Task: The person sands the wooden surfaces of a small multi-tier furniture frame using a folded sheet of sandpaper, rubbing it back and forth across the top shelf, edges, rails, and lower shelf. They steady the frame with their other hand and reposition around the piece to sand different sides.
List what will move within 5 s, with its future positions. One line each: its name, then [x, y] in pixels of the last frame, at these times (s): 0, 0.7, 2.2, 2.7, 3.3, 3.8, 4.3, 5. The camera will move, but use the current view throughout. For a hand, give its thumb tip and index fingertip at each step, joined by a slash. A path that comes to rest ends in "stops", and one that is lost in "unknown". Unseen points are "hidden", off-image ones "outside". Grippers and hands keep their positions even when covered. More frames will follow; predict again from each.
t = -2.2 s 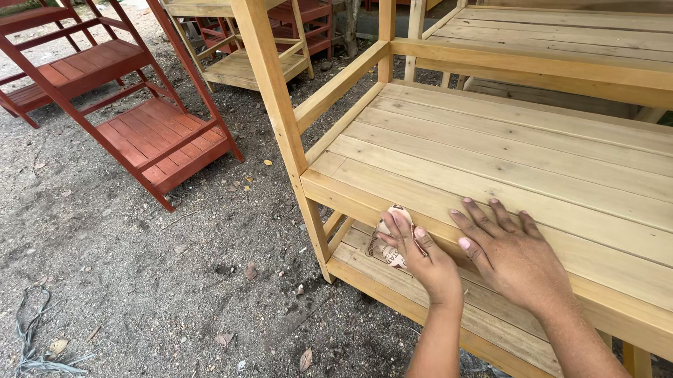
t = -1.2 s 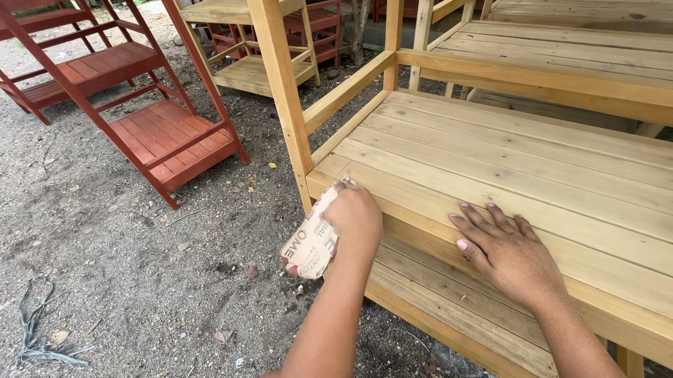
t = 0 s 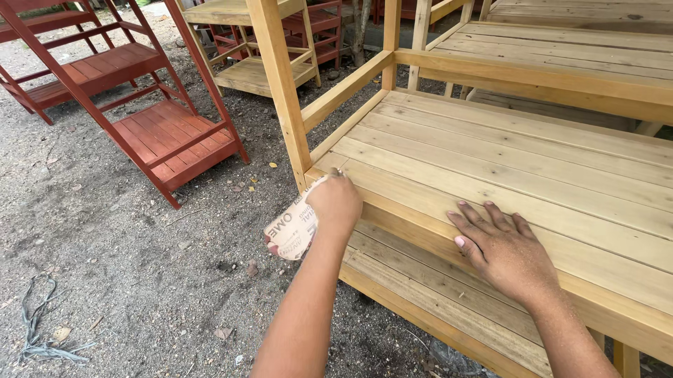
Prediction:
folded sheet of sandpaper: [297, 226] [411, 249] [384, 235] [465, 280] [420, 252] [542, 306] [619, 346] [602, 342]
left hand: [345, 185]/[337, 179] [377, 231]/[377, 220] [349, 214]/[369, 202] [410, 241]/[442, 233] [370, 212]/[394, 210] [477, 261]/[501, 257] [582, 311]/[583, 290] outside
right hand: [456, 240]/[451, 213] [461, 243]/[455, 214] [506, 271]/[501, 231] [517, 281]/[514, 239] [534, 264]/[515, 242] [585, 256]/[546, 250] outside outside

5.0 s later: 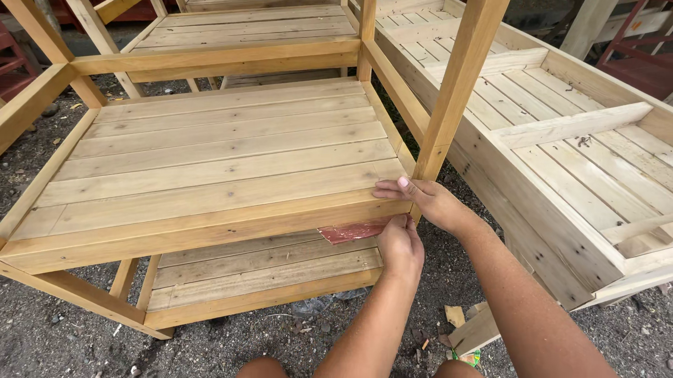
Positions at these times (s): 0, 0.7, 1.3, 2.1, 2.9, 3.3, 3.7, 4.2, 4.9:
folded sheet of sandpaper: [360, 230] [290, 233] [325, 223] [150, 262] [306, 216] [146, 242] [233, 225] [382, 207] [346, 212]
left hand: [405, 206]/[398, 199] [308, 230]/[305, 216] [362, 207]/[357, 190] [185, 252]/[182, 238] [303, 235]/[334, 223] [180, 257]/[213, 243] [239, 247]/[273, 235] [389, 222]/[410, 203] [351, 225]/[380, 213]
right hand: [400, 178]/[381, 185] [391, 180]/[374, 182] [397, 179]/[381, 181] [387, 207]/[378, 189] [382, 212]/[379, 188] [404, 204]/[388, 187] [438, 192]/[435, 182] [445, 201]/[440, 188] [443, 196]/[434, 189]

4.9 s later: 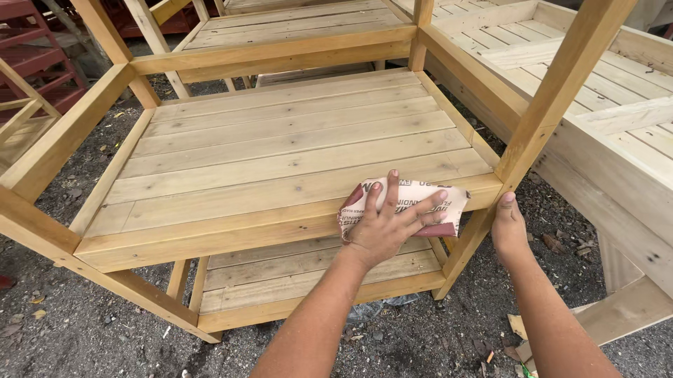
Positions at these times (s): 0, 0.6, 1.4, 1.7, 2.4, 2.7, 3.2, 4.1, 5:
folded sheet of sandpaper: [403, 209] [39, 317] [96, 283] [94, 283] [84, 252] [85, 254] [93, 268] [94, 295] outside
yellowish wooden multi-tier shelf frame: [289, 152] [289, 152] [306, 159] [306, 158] [367, 138] [365, 139] [335, 140] [349, 145] [279, 123]
left hand: [409, 223]/[443, 209] [21, 307]/[30, 300] [85, 252]/[118, 245] [84, 249]/[116, 238] [90, 217]/[123, 214] [87, 219]/[118, 214] [88, 239]/[113, 227] [75, 265]/[110, 258] outside
right hand: [509, 191]/[493, 185] [499, 204]/[483, 200] [535, 226]/[511, 224] [537, 229]/[514, 228] [605, 216]/[565, 209] [595, 220]/[557, 212] [576, 217]/[547, 208] unknown

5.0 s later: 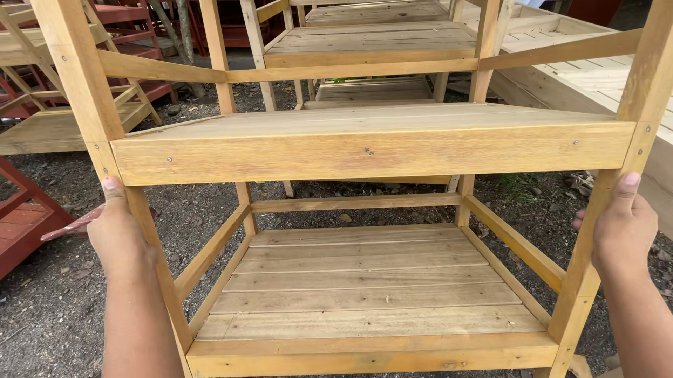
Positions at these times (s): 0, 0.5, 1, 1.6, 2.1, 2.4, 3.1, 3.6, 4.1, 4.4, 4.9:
folded sheet of sandpaper: [82, 224] [100, 264] [80, 232] [365, 284] [368, 284] [255, 279] [320, 265] [268, 272] [253, 272] [380, 266] [375, 265]
yellowish wooden multi-tier shelf frame: [363, 124] [359, 128] [367, 116] [370, 154] stops
left hand: [106, 180]/[125, 189] [117, 234]/[135, 240] [125, 200]/[103, 209] [387, 296]/[383, 275] [377, 300]/[372, 289] [289, 283]/[279, 268] [344, 273]/[337, 266] [304, 273]/[298, 263] [285, 276]/[283, 268] [388, 278]/[377, 280] [377, 277]/[373, 276]
right hand: [635, 176]/[598, 193] [655, 214]/[595, 239] outside/[636, 198] outside/[419, 345] outside outside outside/[443, 369] outside/[445, 350] outside/[384, 351] outside/[386, 350] outside/[390, 354]

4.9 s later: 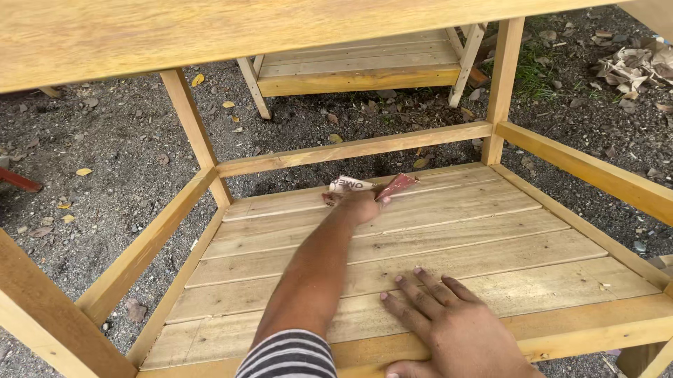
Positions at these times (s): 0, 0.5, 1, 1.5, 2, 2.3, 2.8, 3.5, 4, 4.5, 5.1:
folded sheet of sandpaper: [368, 189] [374, 189] [347, 198] [357, 194] [283, 199] [318, 190] [301, 194] [235, 214] [422, 187] [460, 180] [416, 191]
left hand: [371, 203]/[366, 201] [373, 203]/[365, 208] [349, 213]/[342, 215] [360, 211]/[353, 211] [305, 204]/[299, 208] [326, 203]/[314, 212] [310, 210]/[300, 215] [262, 223]/[255, 218] [424, 203]/[411, 191] [472, 197]/[452, 180] [419, 209]/[402, 210]
right hand: [396, 370]/[392, 291] [439, 359]/[434, 285] [445, 335]/[431, 298] [446, 332]/[432, 297] [448, 334]/[437, 298] [455, 335]/[442, 299] [456, 332]/[446, 304] [530, 333]/[544, 267] [532, 356]/[536, 286] [528, 354]/[540, 290] [446, 359]/[455, 291]

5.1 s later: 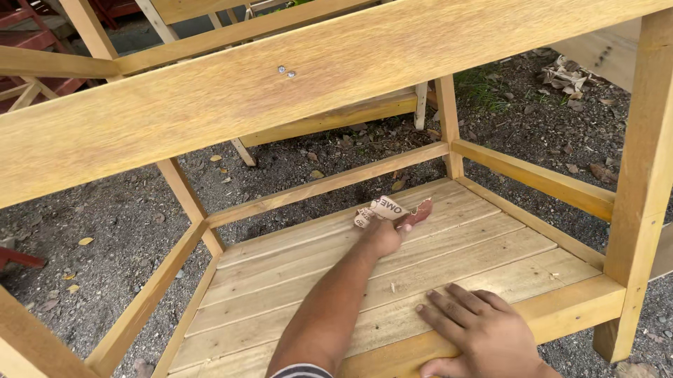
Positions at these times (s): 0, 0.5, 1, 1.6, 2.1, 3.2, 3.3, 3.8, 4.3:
folded sheet of sandpaper: [393, 213] [368, 224] [342, 235] [341, 231] [294, 248] [340, 207] [361, 204] [363, 229] [364, 230]
left hand: [398, 230]/[384, 232] [371, 238]/[366, 245] [350, 239]/[348, 251] [349, 240]/[342, 245] [322, 248]/[314, 250] [309, 261]/[288, 239] [287, 281]/[270, 259] [226, 361]/[217, 362] [210, 368]/[208, 373]
right hand: [433, 368]/[432, 302] [405, 365]/[400, 300] [401, 365]/[397, 309] [400, 371]/[392, 313] [396, 366]/[392, 311] [341, 224]/[327, 213] [355, 223]/[335, 220] [342, 254]/[333, 242] [342, 255]/[325, 254]

